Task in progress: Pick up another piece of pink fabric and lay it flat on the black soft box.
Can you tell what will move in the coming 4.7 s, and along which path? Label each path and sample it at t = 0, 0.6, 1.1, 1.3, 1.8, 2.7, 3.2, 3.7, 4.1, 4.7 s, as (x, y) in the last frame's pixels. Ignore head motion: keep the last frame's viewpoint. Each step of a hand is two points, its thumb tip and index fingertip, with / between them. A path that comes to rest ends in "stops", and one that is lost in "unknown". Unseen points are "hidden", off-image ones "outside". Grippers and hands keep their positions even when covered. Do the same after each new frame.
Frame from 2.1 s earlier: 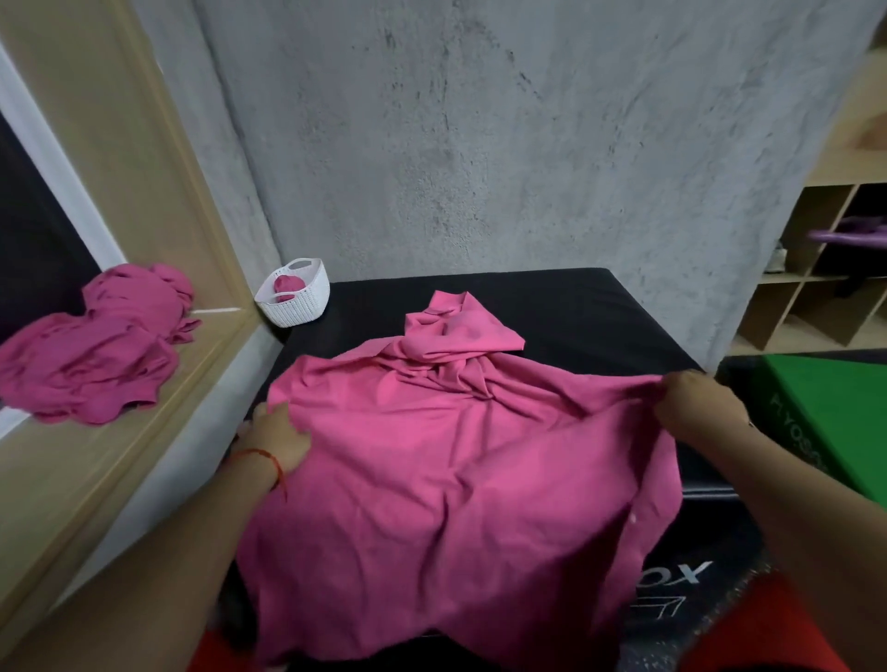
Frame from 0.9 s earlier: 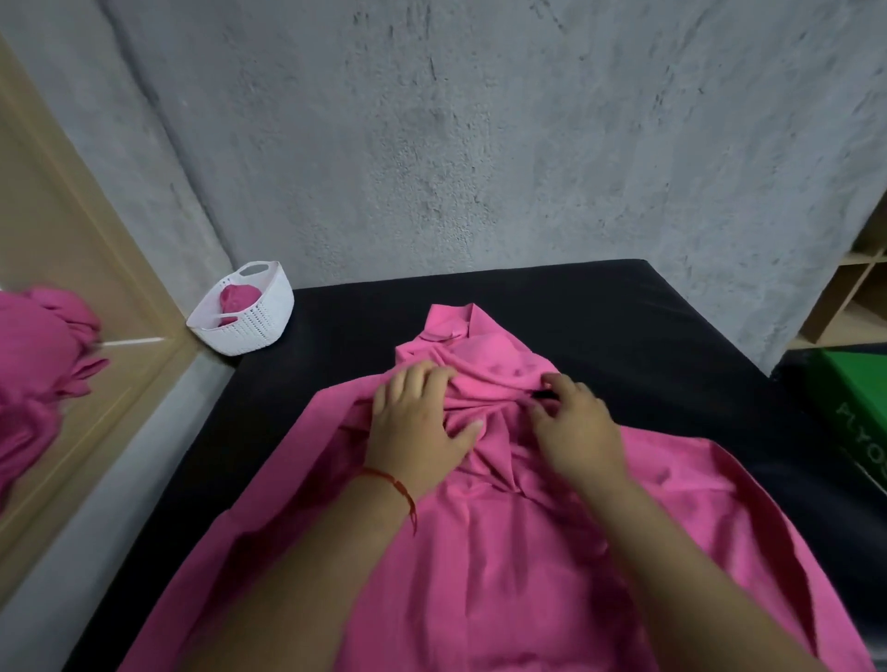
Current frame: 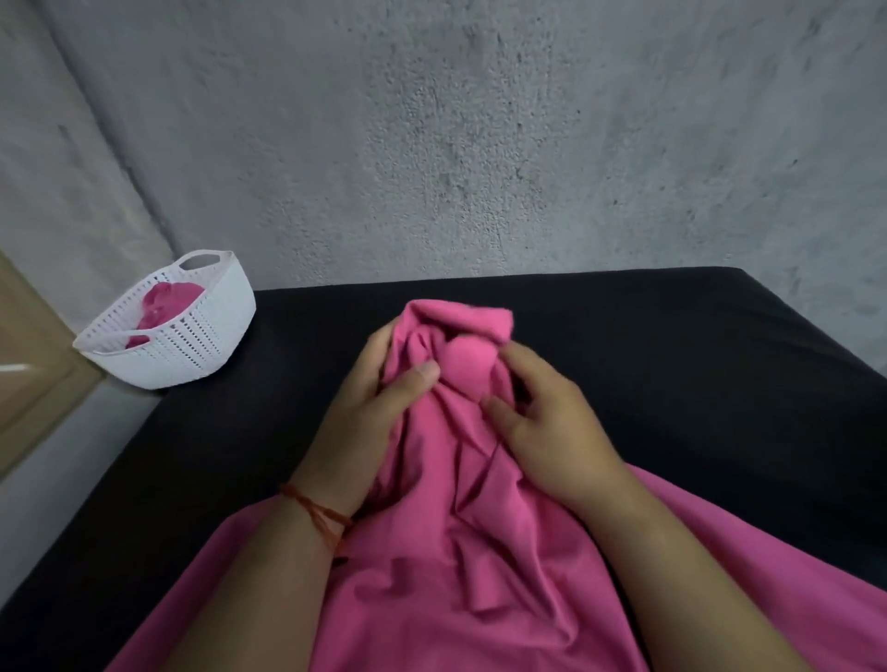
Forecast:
pink fabric towel: (464, 533) (456, 537) (473, 541) (468, 521) (470, 526) (494, 512) (491, 519) (505, 507) (502, 499) (516, 571)
left hand: (439, 373)/(436, 326) (399, 407)/(419, 391) (329, 346)/(329, 340) (261, 308)/(204, 299) (317, 351)/(338, 398) (275, 341)/(217, 317) (377, 397)/(350, 359) (392, 386)/(368, 336) (279, 323)/(290, 320) (361, 534)/(327, 475)
right hand: (492, 405)/(479, 346) (439, 385)/(480, 323) (543, 344)/(543, 328) (654, 294)/(643, 269) (558, 370)/(560, 378) (694, 347)/(778, 268) (635, 390)/(650, 371) (707, 359)/(707, 351) (716, 356)/(708, 338) (769, 425)/(787, 444)

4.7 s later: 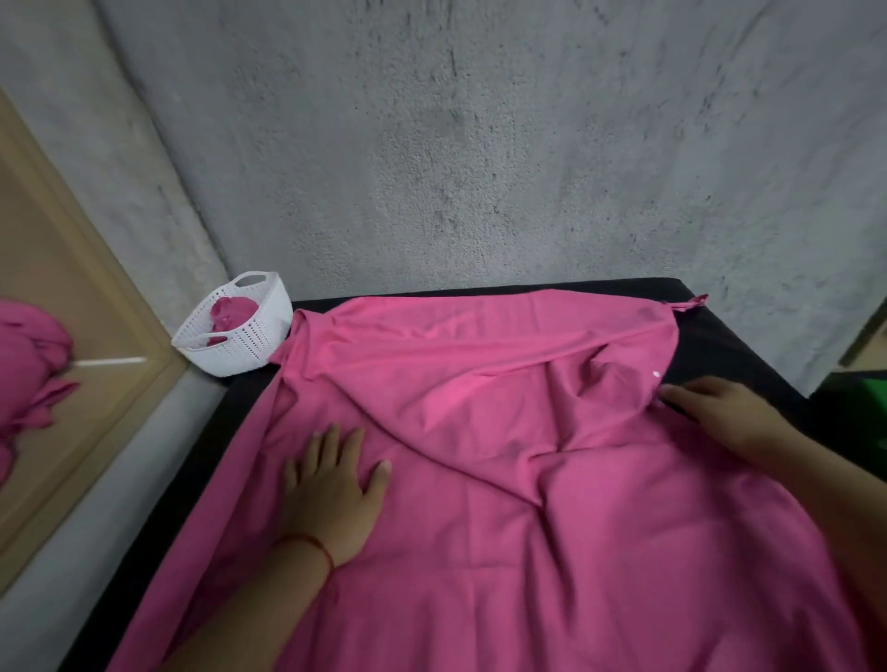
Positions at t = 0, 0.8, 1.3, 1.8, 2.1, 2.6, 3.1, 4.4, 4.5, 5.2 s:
pink fabric towel: (485, 492) (503, 553) (497, 536) (497, 546) (517, 554) (519, 636) (534, 662) (526, 600) (525, 578) (508, 456)
left hand: (382, 467)/(356, 434) (383, 467)/(357, 429) (382, 469)/(357, 434) (383, 468)/(357, 432) (363, 498)/(351, 462) outside/(142, 622) outside/(140, 662) (211, 588)/(186, 537) (248, 542)/(242, 496) (319, 325)/(314, 318)
right hand: (655, 393)/(671, 406) (800, 494)/(803, 501) (709, 395)/(742, 415) (685, 455)/(682, 427) (783, 552)/(802, 515) outside outside (866, 552)/(863, 525) (821, 516)/(825, 492) (632, 371)/(659, 351)

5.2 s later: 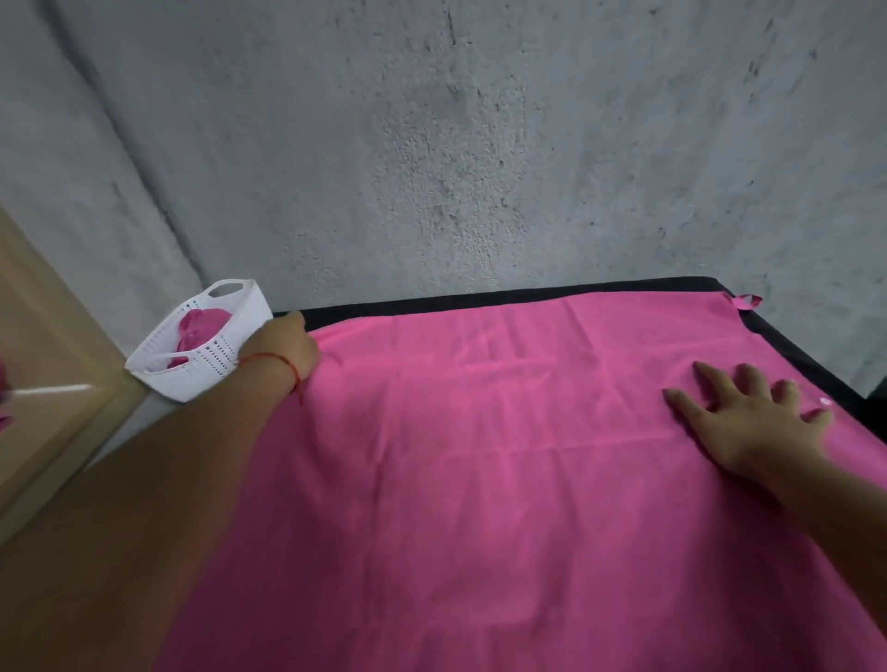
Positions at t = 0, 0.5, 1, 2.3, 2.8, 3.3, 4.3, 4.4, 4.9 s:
pink fabric towel: (527, 492) (528, 491) (524, 492) (513, 474) (513, 471) (501, 471) (508, 483) (505, 490) (514, 559)
left hand: (304, 339)/(299, 330) (347, 341)/(323, 332) (299, 329)/(292, 323) (346, 340)/(326, 324) (348, 338)/(327, 323) (350, 341)/(327, 324) (454, 400)/(442, 367) (361, 409)/(347, 378) (467, 475)/(449, 455)
right hand: (674, 389)/(703, 364) (674, 390)/(703, 364) (674, 389)/(706, 361) (685, 321)/(708, 328) (717, 301)/(706, 275) (630, 302)/(639, 289) (550, 386)/(558, 348) (658, 370)/(670, 341) (502, 476)/(511, 433)

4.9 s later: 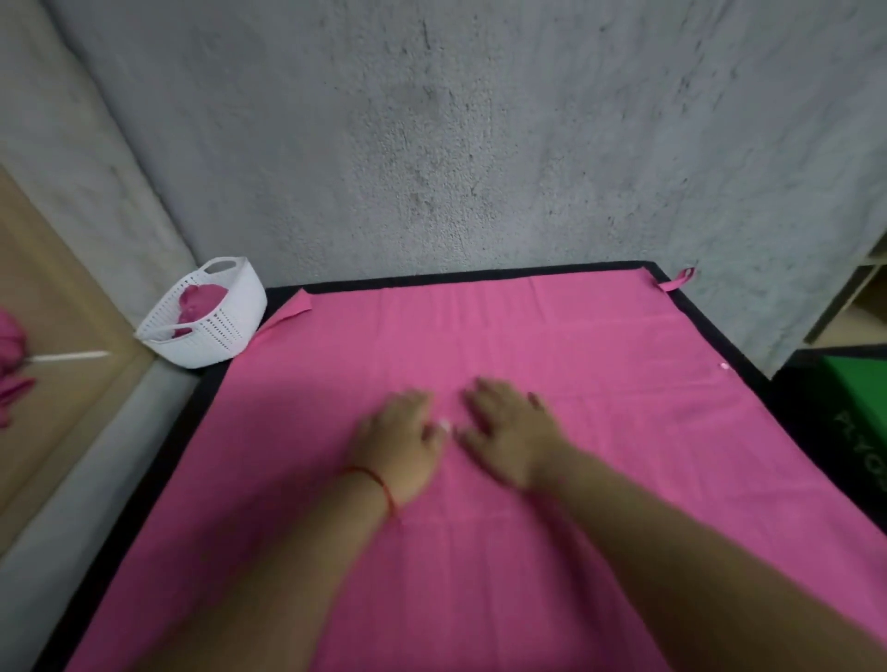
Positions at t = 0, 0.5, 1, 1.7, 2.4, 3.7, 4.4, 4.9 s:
pink fabric towel: (471, 485) (486, 512) (492, 550) (509, 612) (525, 661) (506, 619) outside (515, 570)
left hand: (435, 421)/(422, 409) (227, 494)/(201, 472) (333, 622)/(311, 549) outside/(106, 632) outside/(81, 652) outside outside (119, 507)/(137, 463)
right hand: (462, 421)/(473, 390) (721, 434)/(731, 414) (609, 628)/(618, 536) outside/(861, 587) outside outside outside (838, 468)/(854, 384)

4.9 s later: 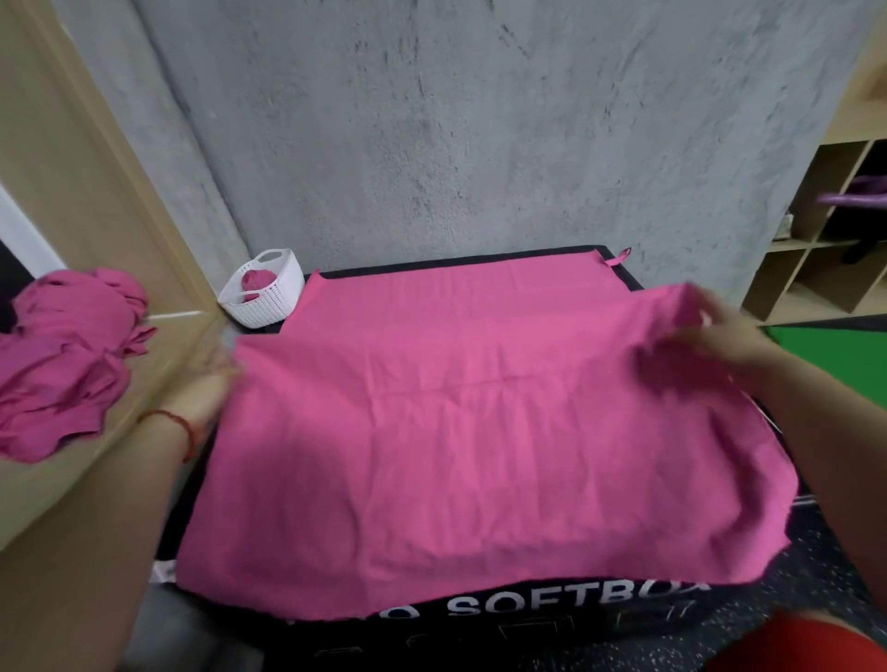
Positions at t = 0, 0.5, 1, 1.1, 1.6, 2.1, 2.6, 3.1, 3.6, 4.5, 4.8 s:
pink fabric towel: (478, 402) (480, 403) (497, 420) (498, 421) (501, 442) (498, 470) (490, 459) (472, 409) (478, 365) (474, 354) (476, 354)
left hand: (252, 368)/(259, 346) (244, 468)/(218, 481) (243, 507)/(242, 519) (239, 528)/(226, 533) (240, 628)/(245, 612) (216, 628)/(234, 626) (171, 540)/(185, 505) (184, 429)/(189, 452) (244, 292)/(253, 308) (313, 301)/(312, 306) (313, 298)/(312, 303)
right hand: (666, 338)/(680, 293) (710, 416)/(736, 442) (766, 455)/(781, 470) (775, 471)/(793, 454) (809, 561)/(818, 571) (852, 513)/(830, 508) (875, 459)/(849, 423) (821, 381)/(836, 309) (733, 237)/(720, 244) (616, 279)/(619, 276) (621, 271)/(618, 268)

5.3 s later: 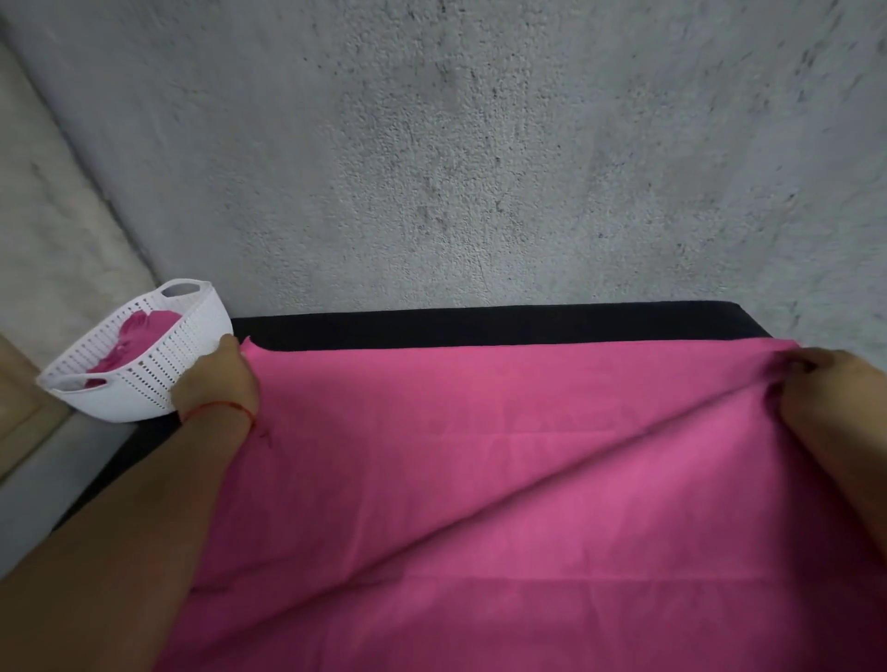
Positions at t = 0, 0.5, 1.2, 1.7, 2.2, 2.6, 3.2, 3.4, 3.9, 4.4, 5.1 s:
pink fabric towel: (513, 510) (517, 509) (511, 508) (509, 511) (547, 653) outside outside outside outside outside outside
left hand: (232, 357)/(226, 356) (240, 351)/(232, 353) (235, 353)/(231, 350) (327, 384)/(321, 399) outside outside outside outside outside outside outside
right hand: (808, 379)/(799, 372) (805, 379)/(794, 368) (795, 397)/(786, 368) (780, 367)/(787, 357) (856, 667)/(842, 621) outside outside outside outside outside outside

